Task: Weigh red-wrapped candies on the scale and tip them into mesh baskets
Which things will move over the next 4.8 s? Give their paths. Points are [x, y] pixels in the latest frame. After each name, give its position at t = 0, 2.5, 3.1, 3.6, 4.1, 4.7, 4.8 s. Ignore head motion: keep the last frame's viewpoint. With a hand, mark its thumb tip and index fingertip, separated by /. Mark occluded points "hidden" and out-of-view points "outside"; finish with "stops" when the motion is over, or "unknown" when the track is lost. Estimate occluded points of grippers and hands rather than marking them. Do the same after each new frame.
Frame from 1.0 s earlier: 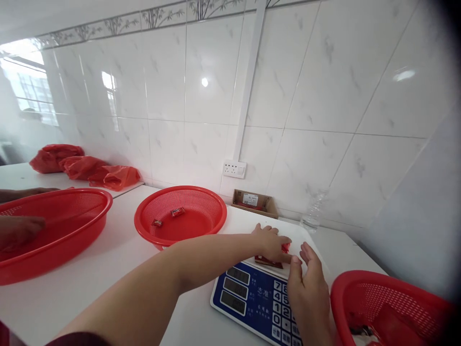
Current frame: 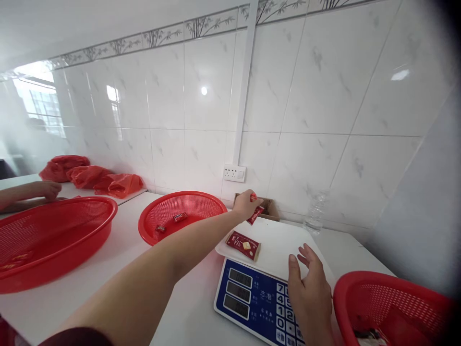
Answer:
bunch of small red candies: [255, 210] [186, 213] stops
left hand: [261, 200]/[256, 200] [205, 267]/[215, 260] outside outside outside stops
right hand: [294, 255]/[301, 245] [275, 262]/[289, 250] outside/[362, 326] unknown

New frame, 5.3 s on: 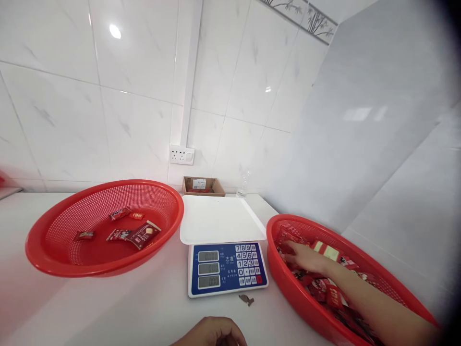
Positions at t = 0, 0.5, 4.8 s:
right hand: [282, 257]/[281, 252] [285, 226]/[285, 225] [301, 264]/[285, 251]

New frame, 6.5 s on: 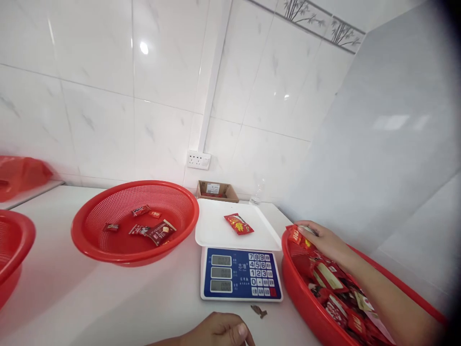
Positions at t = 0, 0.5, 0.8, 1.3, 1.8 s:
red and yellow candy packet: [299, 237] [288, 234] [312, 234] hidden hidden
right hand: [297, 226]/[293, 225] [284, 224]/[281, 220] [318, 228]/[319, 221] [339, 304]/[312, 287] [318, 252]/[314, 247]

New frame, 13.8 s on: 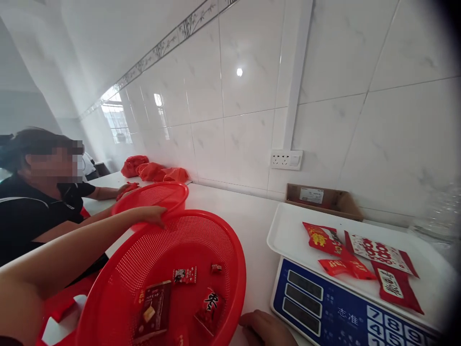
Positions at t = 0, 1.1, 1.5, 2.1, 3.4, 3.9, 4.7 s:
red and yellow candy packet: [323, 238] [323, 238] [323, 238] [323, 238] [323, 238] [325, 239] [260, 198]

